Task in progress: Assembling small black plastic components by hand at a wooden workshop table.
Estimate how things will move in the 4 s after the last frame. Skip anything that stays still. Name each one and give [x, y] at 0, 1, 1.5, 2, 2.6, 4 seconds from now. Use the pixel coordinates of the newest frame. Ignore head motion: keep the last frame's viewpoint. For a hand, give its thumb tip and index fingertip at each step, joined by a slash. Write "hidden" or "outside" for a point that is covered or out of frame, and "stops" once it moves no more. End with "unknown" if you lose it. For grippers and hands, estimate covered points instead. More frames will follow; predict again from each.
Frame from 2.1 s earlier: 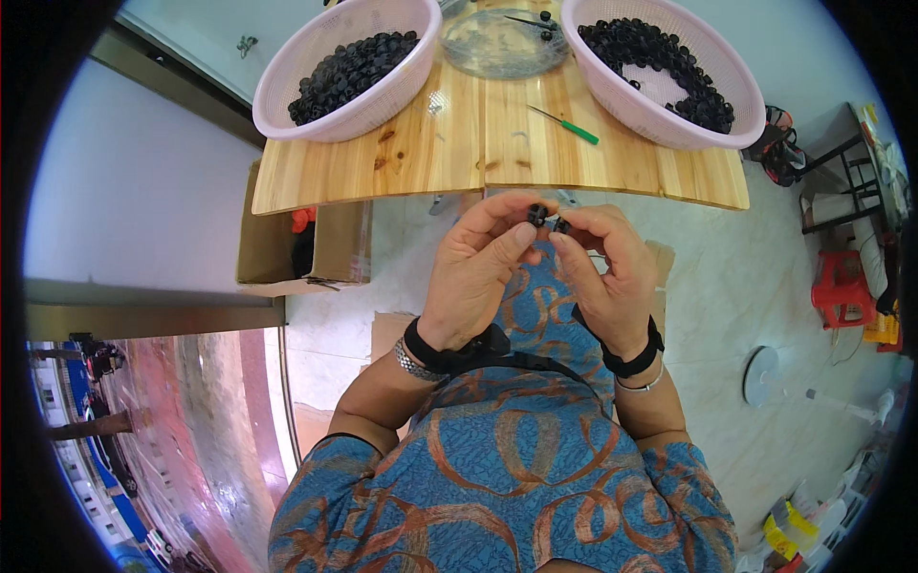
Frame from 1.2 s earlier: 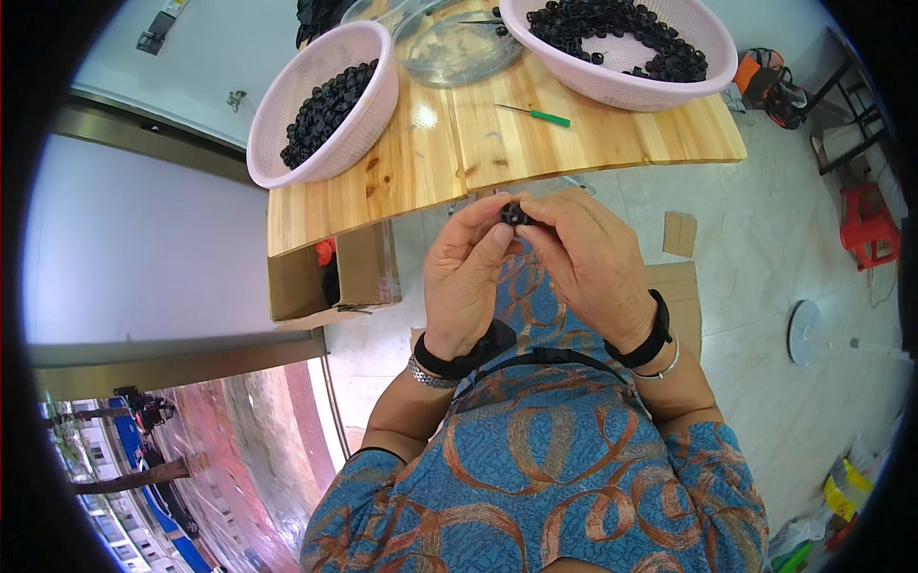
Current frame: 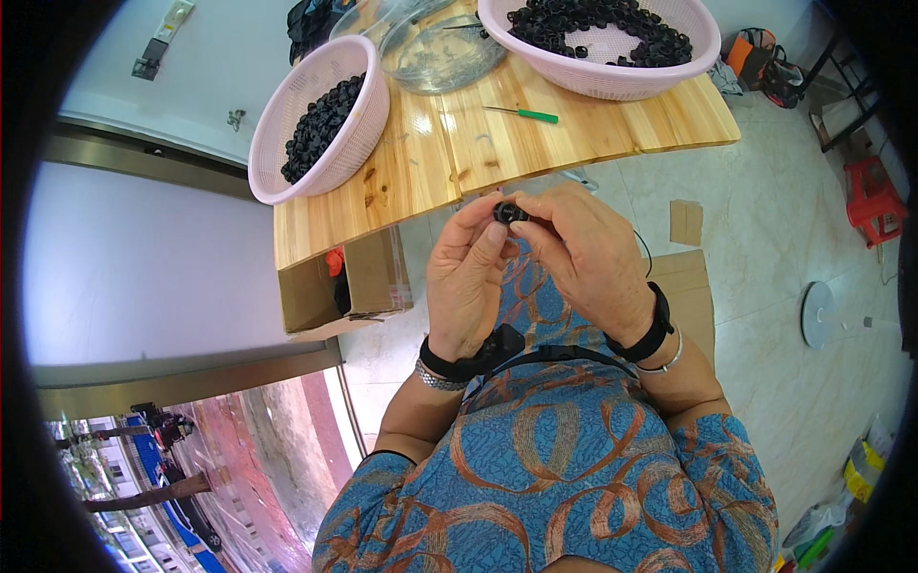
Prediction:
black plastic round housing: [503, 212] [507, 212] [513, 217] [518, 221] [520, 224] [539, 248]
left hand: [490, 230]/[493, 198] [493, 228]/[498, 197] [505, 235]/[503, 202] [509, 238]/[507, 205] [509, 239]/[512, 211] [525, 255]/[529, 217]
right hand: [528, 231]/[532, 206] [531, 234]/[536, 212] [534, 237]/[537, 216] [533, 239]/[537, 216] [538, 241]/[541, 225] [543, 274]/[553, 237]

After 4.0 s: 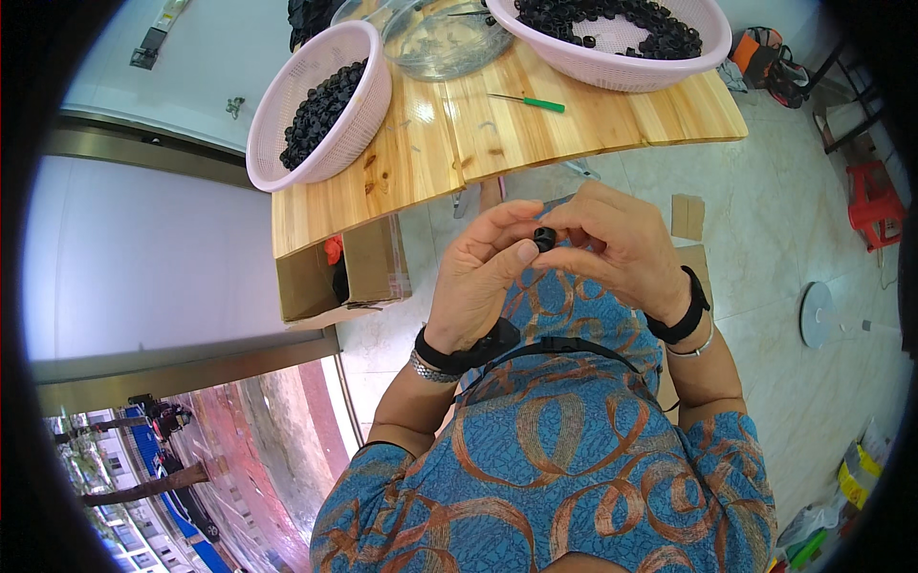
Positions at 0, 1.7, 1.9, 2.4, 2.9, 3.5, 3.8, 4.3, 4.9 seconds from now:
small black plastic insert: hidden hidden hidden hidden outside [404, 239] [423, 222] [438, 183] [449, 164]
left hand: [530, 244]/[534, 207] [370, 11]/[372, 7] [382, 24]/[385, 22] [382, 28]/[384, 28] outside [395, 243]/[404, 232] [415, 230]/[424, 220] [429, 192]/[436, 172] [436, 180]/[441, 156]
right hand: [548, 265]/[559, 227] [554, 209]/[557, 194] [563, 218]/[565, 203] [579, 210]/[582, 192] [442, 14]/[445, 15] [454, 60]/[448, 59] [445, 40]/[446, 41] [438, 6]/[428, 5] [472, 155]/[465, 139]

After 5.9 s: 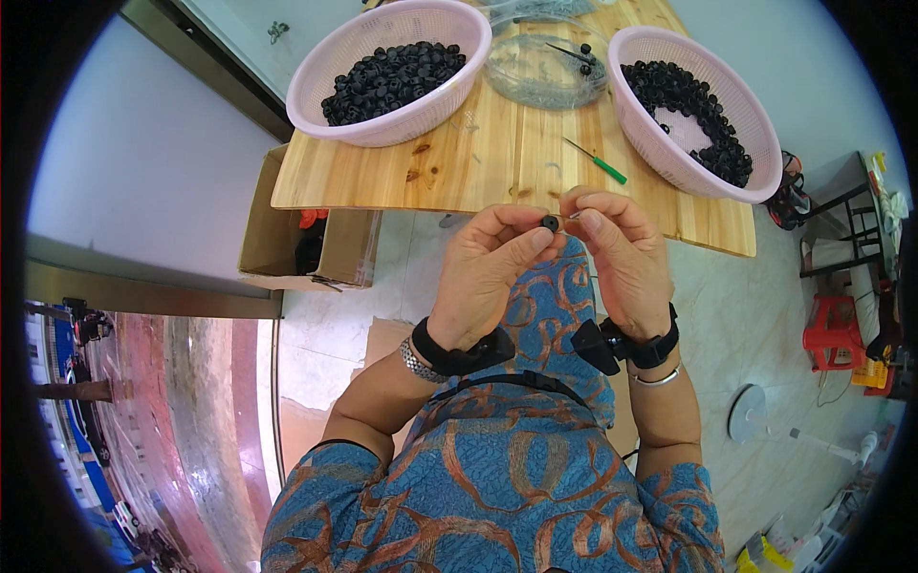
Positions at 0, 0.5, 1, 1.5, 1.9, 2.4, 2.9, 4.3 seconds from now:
small black plastic insert: [549, 223] [552, 233] [564, 224] [690, 232] [720, 262] [737, 259] [742, 268] [704, 256]
small metal spring: [569, 218] [557, 229] [563, 221] [690, 231] [718, 260] [737, 256] [740, 266] [702, 253]
black plastic round housing: hidden hidden hidden hidden hidden hidden [684, 103] [620, 236]
left hand: [538, 235]/[541, 215] [545, 247]/[545, 224] [549, 231]/[558, 218] [649, 168]/[659, 159] [664, 96]/[670, 98] [658, 95]/[664, 90] [683, 112]/[684, 98] [611, 243]/[617, 213]
right hand: [589, 220]/[581, 203] [574, 240]/[575, 224] [581, 243]/[585, 216] [680, 249]/[692, 219] [719, 277]/[725, 256] [738, 273]/[739, 252] [748, 286]/[746, 256] [709, 270]/[705, 238]

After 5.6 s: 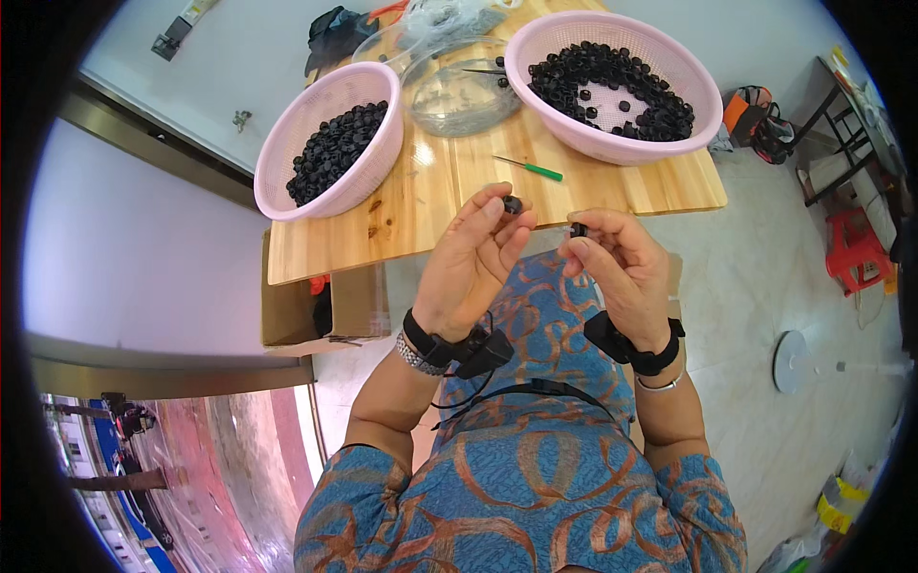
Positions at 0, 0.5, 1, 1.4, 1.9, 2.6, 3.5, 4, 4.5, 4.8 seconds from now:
small black plastic insert: [578, 231] [566, 220] [567, 230] [568, 234] [559, 244] [560, 246] [564, 252] [566, 248] [573, 250] [577, 249]
black plastic round housing: [512, 205] [532, 209] [550, 226] [551, 229] [544, 238] [544, 241] [550, 247] stops
left hand: [491, 208]/[503, 194] [512, 220]/[518, 194] [534, 240]/[542, 208] [541, 243]/[543, 217] [532, 253]/[533, 227] [529, 255]/[530, 224] [532, 259]/[538, 231] [530, 254]/[540, 229] [526, 250]/[541, 226] [531, 247]/[546, 223]
right hand: [580, 246]/[575, 218] [568, 238]/[568, 213] [574, 244]/[573, 219] [574, 252]/[572, 227] [564, 259]/[566, 238] [566, 258]/[572, 244] [572, 266]/[573, 244] [573, 264]/[576, 244] [581, 262]/[587, 250] [585, 261]/[590, 249]

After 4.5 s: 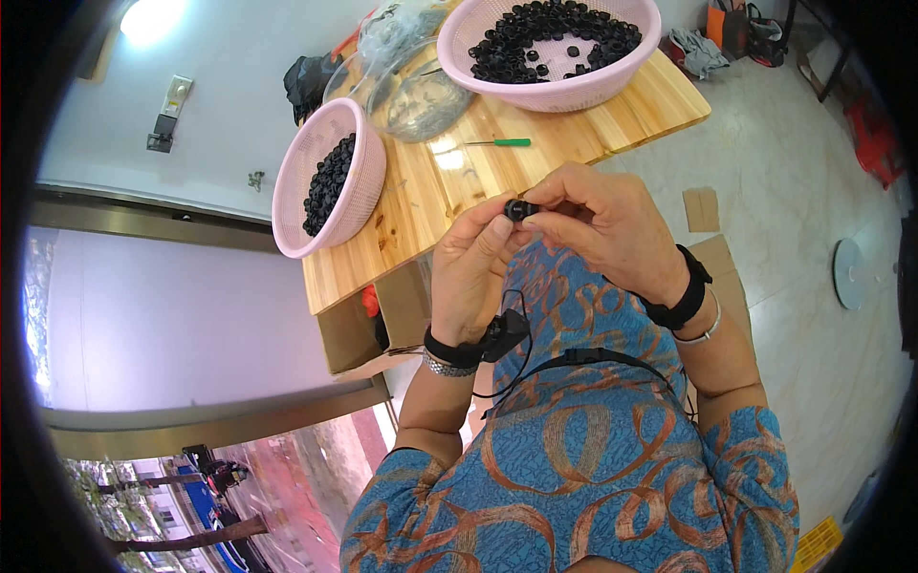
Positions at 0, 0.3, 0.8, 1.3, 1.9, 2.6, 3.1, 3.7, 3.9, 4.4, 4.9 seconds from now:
black plastic round housing: [516, 209] [519, 208] [523, 209] [523, 213] [517, 224] [518, 235] [499, 224] [495, 234] [496, 228] [456, 190] hidden
left hand: [496, 224]/[506, 197] [500, 219]/[511, 193] [505, 223]/[514, 195] [511, 228]/[514, 202] [521, 236]/[514, 205] [507, 244]/[513, 217] [482, 229]/[490, 205] [475, 238]/[487, 211] [479, 235]/[491, 201] [436, 202]/[448, 172] [290, 165]/[293, 149]
right hand: [542, 218]/[547, 205] [546, 217]/[551, 203] [545, 219]/[548, 203] [543, 225]/[546, 205] [542, 235]/[529, 212] [528, 251]/[539, 224] [513, 247]/[521, 221] [500, 255]/[515, 232] [505, 247]/[502, 222] [505, 222]/[495, 179] [541, 196]/[537, 174]

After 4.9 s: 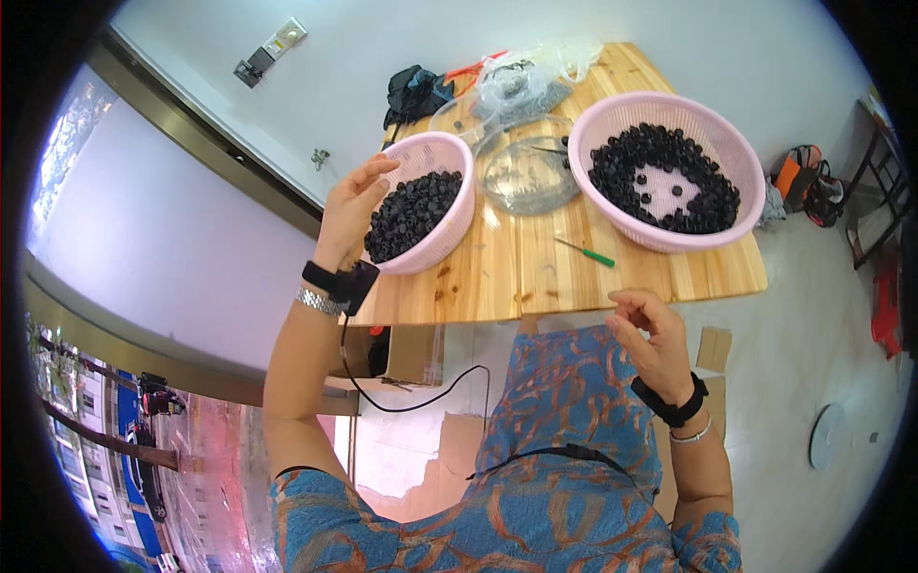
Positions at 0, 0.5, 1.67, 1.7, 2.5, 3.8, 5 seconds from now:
small black plastic insert: hidden hidden [484, 163] [488, 184] [485, 362] [499, 344] [523, 325]
small metal spring: hidden hidden hidden hidden hidden [514, 128] [525, 322]
left hand: [388, 180]/[396, 165] [470, 128]/[471, 123] [476, 167]/[487, 159] [478, 188]/[489, 177] [476, 366]/[486, 355] [488, 348]/[498, 337] [519, 340]/[518, 315]
right hand: [614, 322]/[616, 300] [612, 305]/[614, 290] [575, 222]/[578, 213] [560, 204]/[566, 198] [513, 166]/[519, 160] [519, 129]/[520, 126] [544, 328]/[539, 318]

